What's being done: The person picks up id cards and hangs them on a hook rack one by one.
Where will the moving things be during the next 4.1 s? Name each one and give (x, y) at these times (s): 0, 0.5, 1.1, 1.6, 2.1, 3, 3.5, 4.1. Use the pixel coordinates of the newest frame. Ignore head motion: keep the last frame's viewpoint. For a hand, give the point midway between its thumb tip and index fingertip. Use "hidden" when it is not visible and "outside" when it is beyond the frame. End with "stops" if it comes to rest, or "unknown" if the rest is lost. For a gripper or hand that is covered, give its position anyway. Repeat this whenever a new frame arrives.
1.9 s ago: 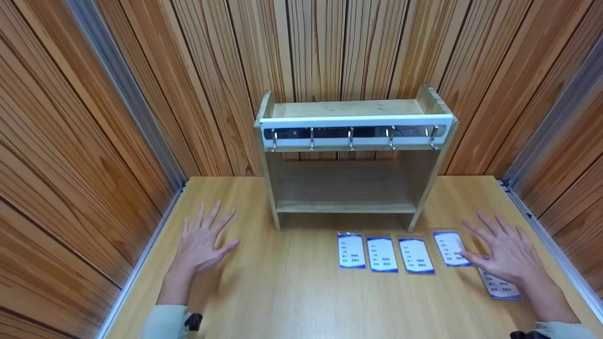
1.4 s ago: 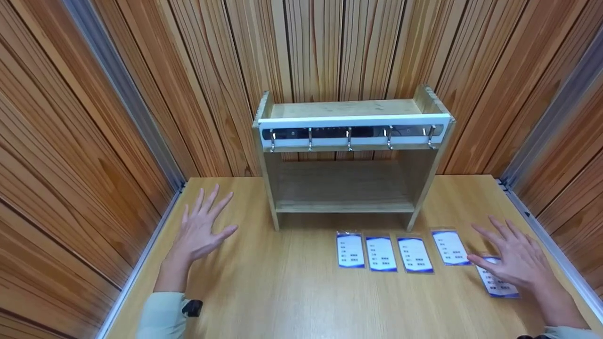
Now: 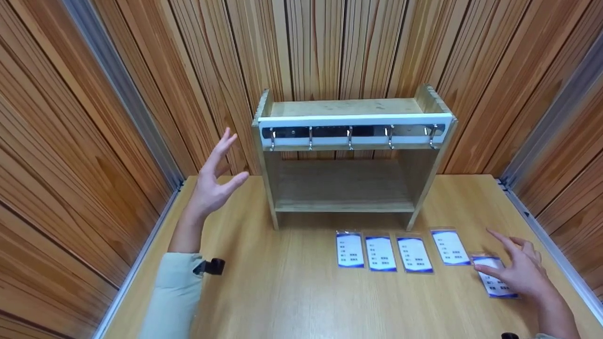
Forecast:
blue and white ID card in clear sleeve: (494, 276) (494, 276) (494, 276) (494, 276) (492, 273) (488, 269) (482, 264) (479, 262)
left hand: (245, 155) (251, 133) (263, 126) (268, 126) stops
right hand: (487, 245) (483, 249) (484, 252) (486, 254) (483, 256) (480, 254) (476, 253) (473, 253)

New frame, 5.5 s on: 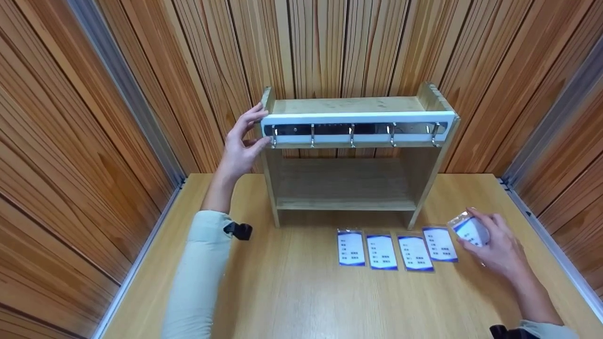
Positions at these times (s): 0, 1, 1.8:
blue and white ID card in clear sleeve: (473, 234) (455, 205) (447, 183)
right hand: (468, 225) (454, 196) (449, 174)

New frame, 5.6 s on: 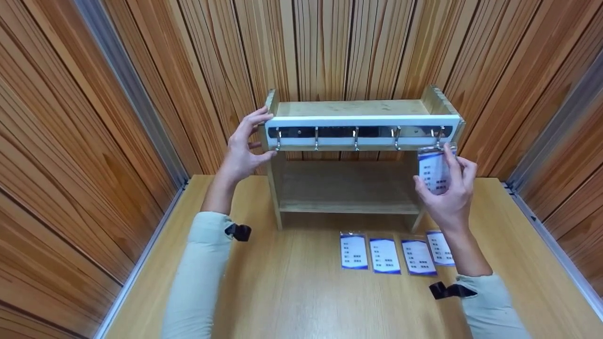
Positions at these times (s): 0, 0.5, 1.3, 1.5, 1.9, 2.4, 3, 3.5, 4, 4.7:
right hand: (436, 162) (436, 173) (439, 193) (440, 200) (442, 215) (444, 224) (442, 227) (441, 233) (441, 236) (445, 238)

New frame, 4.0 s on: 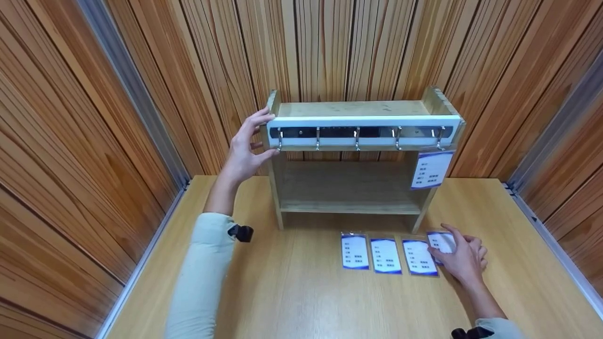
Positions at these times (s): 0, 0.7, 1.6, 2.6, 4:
blue and white ID card in clear sleeve: (443, 247) (444, 247) (445, 244) (438, 238) (413, 235)
right hand: (442, 236) (445, 238) (447, 237) (438, 233) (412, 233)

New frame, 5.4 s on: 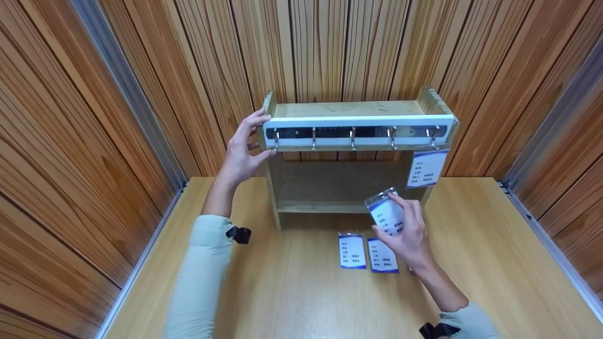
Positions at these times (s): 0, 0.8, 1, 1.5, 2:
blue and white ID card in clear sleeve: (388, 214) (392, 191) (394, 185) (397, 174) (395, 170)
right hand: (387, 211) (393, 189) (393, 182) (396, 170) (395, 165)

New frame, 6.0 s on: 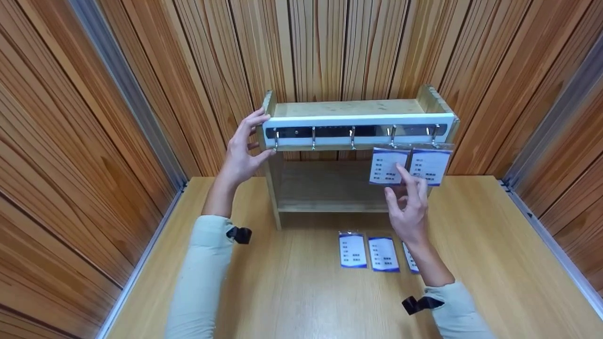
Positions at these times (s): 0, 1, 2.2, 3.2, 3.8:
right hand: (395, 179) (390, 205) (403, 230) (411, 238) (407, 246)

